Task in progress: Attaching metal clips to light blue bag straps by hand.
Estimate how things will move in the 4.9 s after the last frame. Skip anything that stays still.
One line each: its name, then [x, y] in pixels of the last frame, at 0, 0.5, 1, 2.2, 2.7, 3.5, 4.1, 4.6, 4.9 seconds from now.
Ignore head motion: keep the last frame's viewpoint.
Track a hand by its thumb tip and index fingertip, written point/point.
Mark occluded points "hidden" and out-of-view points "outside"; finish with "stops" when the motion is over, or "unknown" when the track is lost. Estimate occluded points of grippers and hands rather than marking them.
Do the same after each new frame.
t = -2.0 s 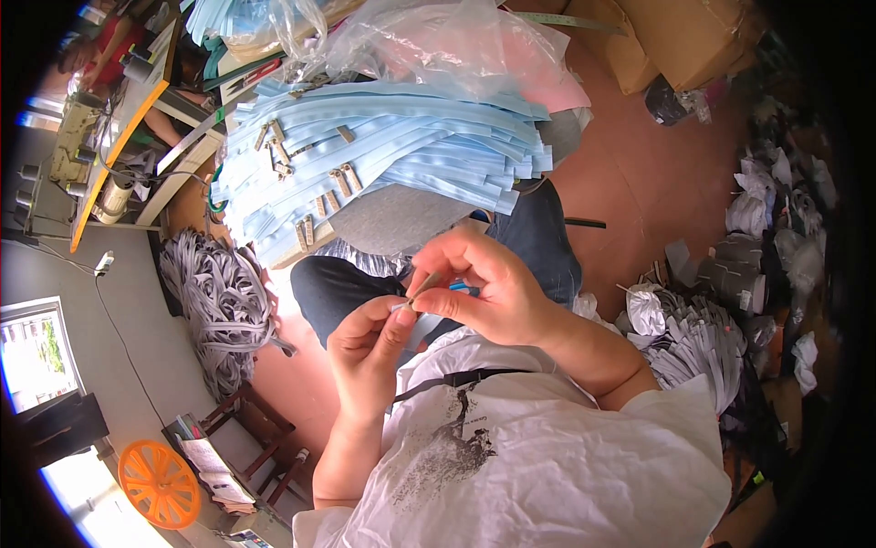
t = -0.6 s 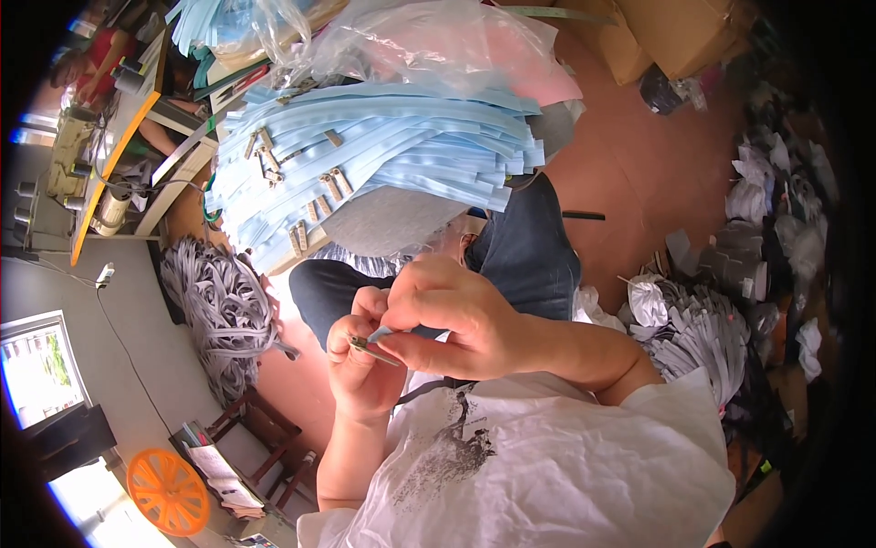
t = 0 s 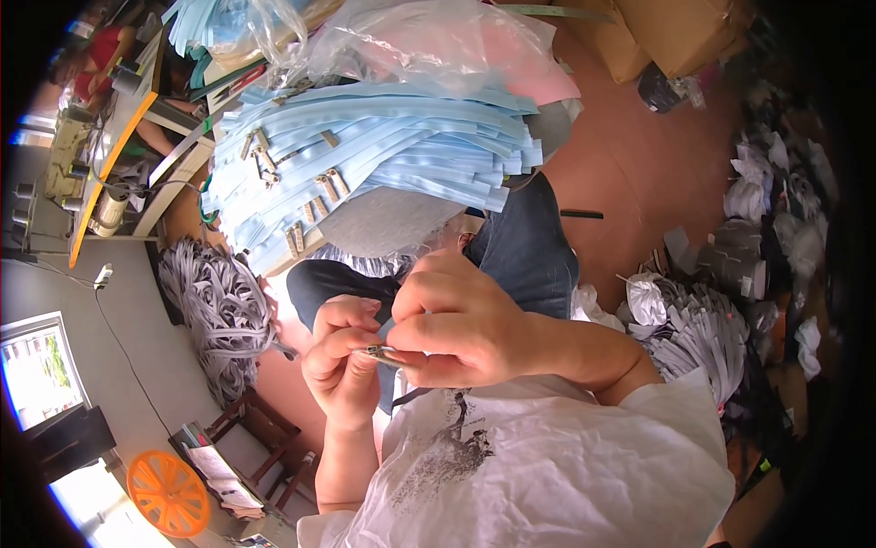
light blue zipper strap: [387, 342] [395, 340] [395, 332] [392, 338] [388, 329] [386, 328] [383, 326] [387, 313] [395, 323]
metal slider clip: [386, 356] [410, 384] [421, 396] [402, 372] [405, 367] [401, 363] [395, 353] [395, 323] [392, 329]
left hand: [376, 358]/[378, 338] [394, 386]/[384, 370] [405, 383]/[399, 380] [390, 379]/[387, 364] [397, 368]/[392, 352] [403, 366]/[388, 368] [391, 362]/[377, 356] [381, 335]/[379, 332] [373, 331]/[374, 324]
right hand: [401, 360]/[403, 349] [415, 385]/[406, 367] [423, 397]/[415, 376] [420, 369]/[413, 354] [417, 374]/[416, 353] [415, 365]/[413, 361] [413, 372]/[401, 340] [404, 346]/[401, 325] [405, 343]/[408, 326]

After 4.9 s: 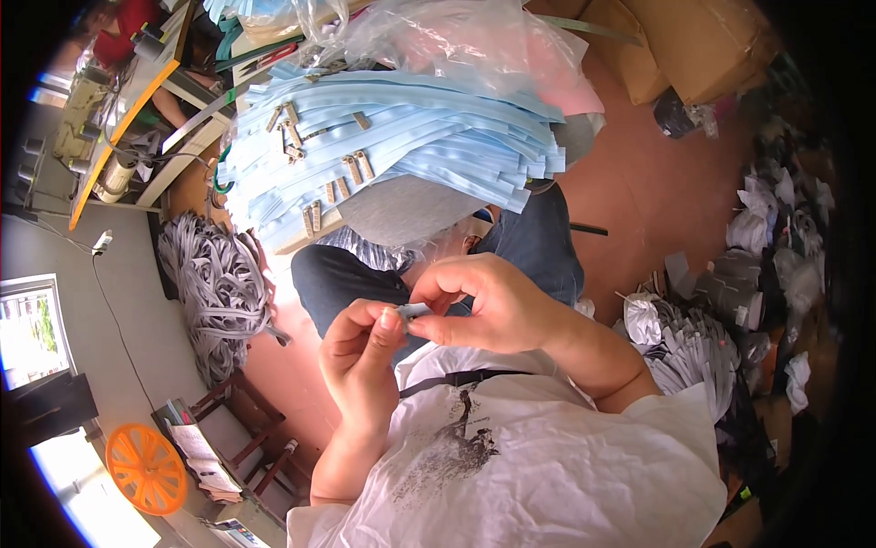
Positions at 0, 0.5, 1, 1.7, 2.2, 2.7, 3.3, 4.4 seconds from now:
light blue zipper strap: [411, 311] [408, 314] [375, 294] [355, 291] [382, 249] [390, 263] [396, 255] [360, 286]
metal slider clip: [407, 316] hidden hidden [394, 334] [385, 292] [381, 258] [392, 251] [378, 280]
left hand: [387, 317]/[389, 310] [385, 316]/[396, 301] [323, 266]/[334, 269] [256, 236]/[265, 240] [363, 319]/[384, 280] [430, 338]/[422, 316] [441, 343]/[429, 342] [337, 276]/[356, 263]
right hand: [420, 332]/[422, 315] [423, 335]/[415, 327] [416, 336]/[415, 330] [418, 330]/[422, 335] [424, 320]/[411, 310] [417, 333]/[401, 281] [412, 291]/[409, 236] [401, 318]/[380, 258]

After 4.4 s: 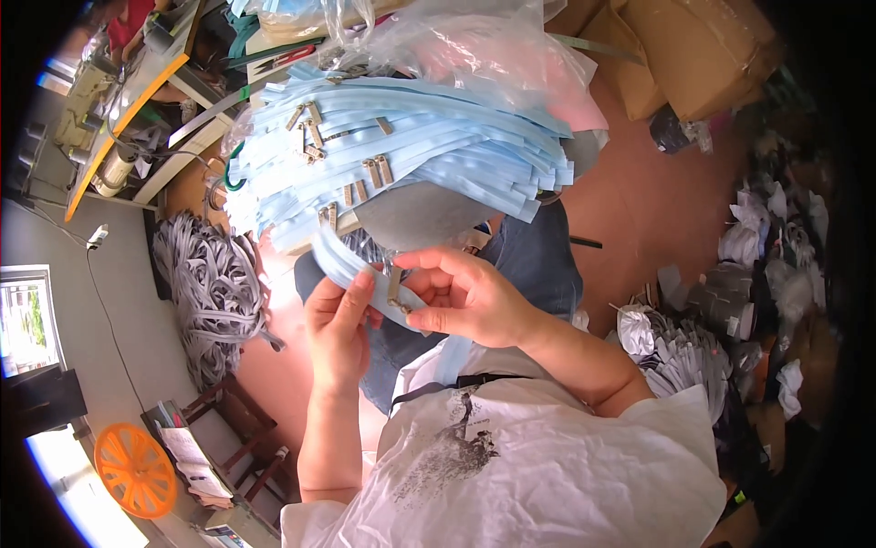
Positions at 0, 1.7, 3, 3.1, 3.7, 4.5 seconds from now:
light blue zipper strap: hidden hidden [405, 280] [419, 313] [392, 290] [336, 306]
left hand: [354, 280]/[372, 267] [276, 512]/[240, 505] [427, 310]/[375, 222] [419, 278]/[362, 190] [314, 253]/[335, 223] [311, 295]/[330, 276]
right hand: [417, 323]/[396, 263] outside [453, 132]/[460, 107] [451, 208]/[457, 183] [466, 242]/[472, 232] [483, 74]/[472, 65]

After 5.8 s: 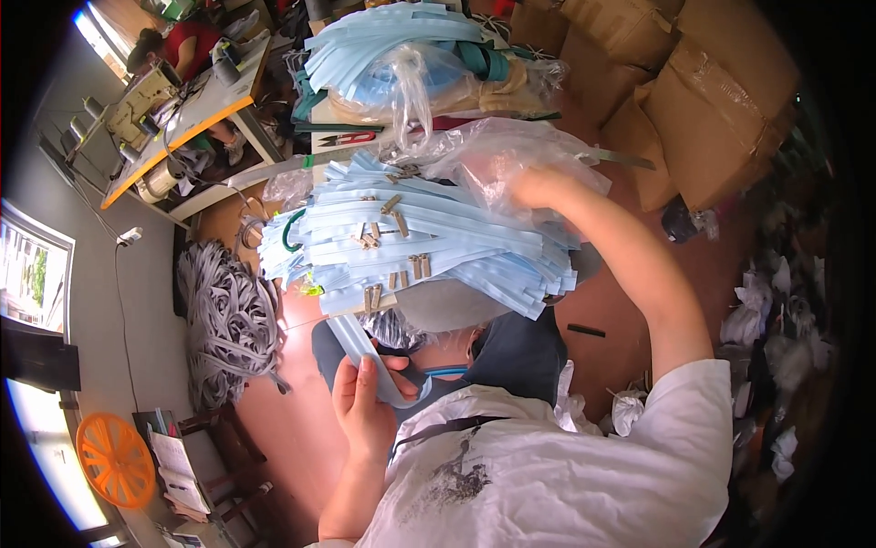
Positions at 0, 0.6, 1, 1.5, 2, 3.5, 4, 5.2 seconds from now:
light blue zipper strap: [375, 367] [378, 372] [378, 373] [377, 372] [386, 372] [384, 374] [378, 376] [379, 387]
left hand: [362, 363]/[374, 344] [371, 371]/[383, 353] [371, 373]/[382, 358] [369, 372]/[381, 359] [379, 373]/[390, 360] [377, 374]/[391, 365] [371, 376]/[384, 366] [372, 387]/[385, 374]
right hand: [511, 197]/[496, 179] [475, 181]/[470, 172] [494, 184]/[491, 178] [498, 175]/[487, 163] [495, 187]/[489, 176] [450, 165]/[445, 164] [440, 158]/[433, 153] [453, 170]/[451, 167]

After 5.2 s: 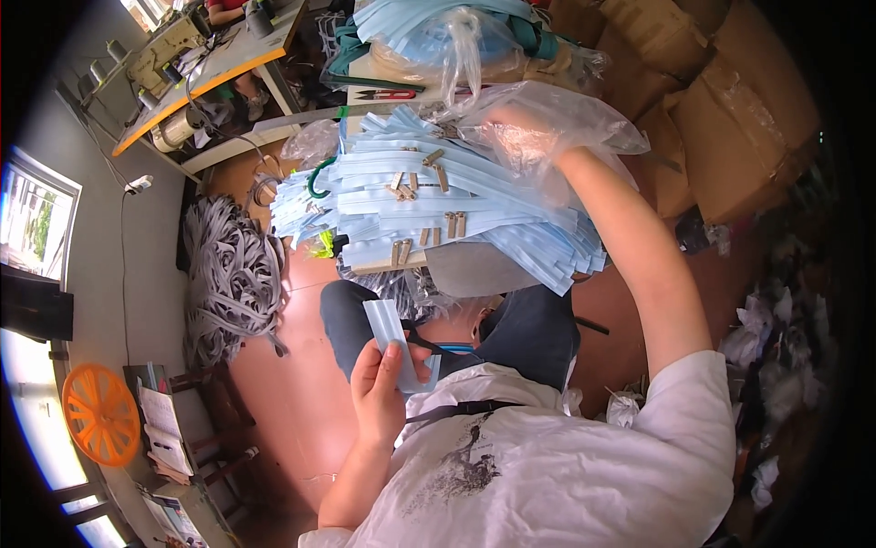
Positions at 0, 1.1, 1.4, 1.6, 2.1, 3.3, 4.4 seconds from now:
light blue zipper strap: [397, 348] [404, 354] [421, 357] [444, 344] [455, 384] [418, 387] [425, 363]
clear plastic bag: [547, 137] [568, 177] stops
metal slider clip: hidden hidden [579, 262] [526, 327] [475, 356] [468, 377] [466, 344]
left hand: [390, 347]/[405, 335] [404, 355]/[416, 346] [432, 361]/[433, 348] [467, 364]/[457, 343] [469, 387]/[467, 371] [446, 389]/[442, 380] [417, 368]/[429, 361]
right hand: [493, 138]/[490, 136] [592, 222]/[587, 217] [589, 264]/[578, 267] [539, 327]/[527, 328] [488, 374]/[487, 366] [476, 382]/[465, 368] [482, 346]/[468, 341]

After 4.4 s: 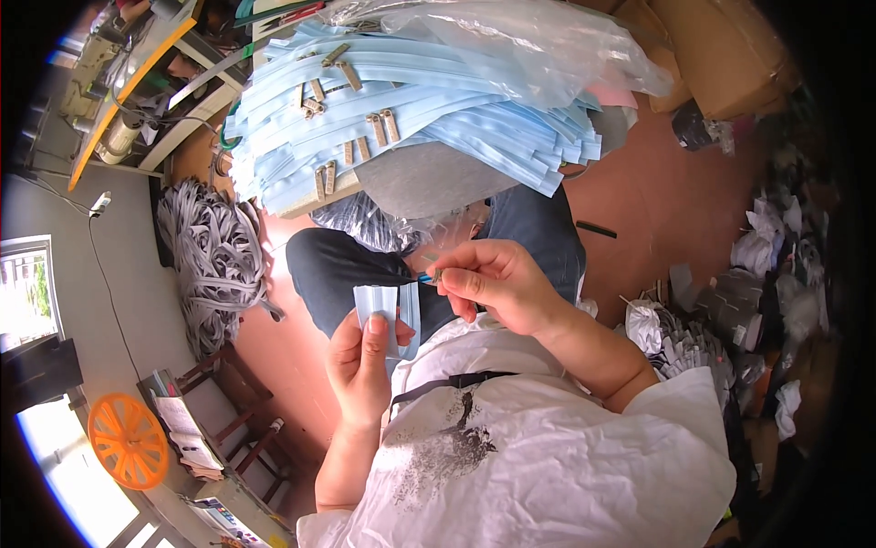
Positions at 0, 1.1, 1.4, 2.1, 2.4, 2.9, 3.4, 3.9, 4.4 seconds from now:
light blue zipper strap: [383, 312] [402, 331] [400, 332] [413, 334] [407, 327] [410, 317] [401, 318] [408, 338] hidden
metal slider clip: [428, 279] [432, 309] [431, 307] [442, 317] [434, 316] [420, 305] [400, 309] [408, 329] [395, 340]
metal slider clip: hidden [423, 284] [422, 282] [428, 298] [419, 294] [427, 265] [425, 260] [412, 293] hidden
left hand: [372, 322]/[390, 308] [407, 336]/[400, 337] [407, 338]/[401, 337] [417, 343]/[414, 340] [412, 337]/[414, 333] [414, 331]/[413, 326] [405, 330]/[406, 325] [397, 331]/[393, 324] [376, 338]/[386, 334]
right hand: [449, 280]/[432, 275] [436, 328]/[436, 313] [434, 324]/[434, 312] [449, 337]/[448, 324] [438, 339]/[435, 323] [431, 322]/[428, 300] [426, 328]/[428, 305] [419, 337]/[423, 319] [412, 355]/[408, 343]

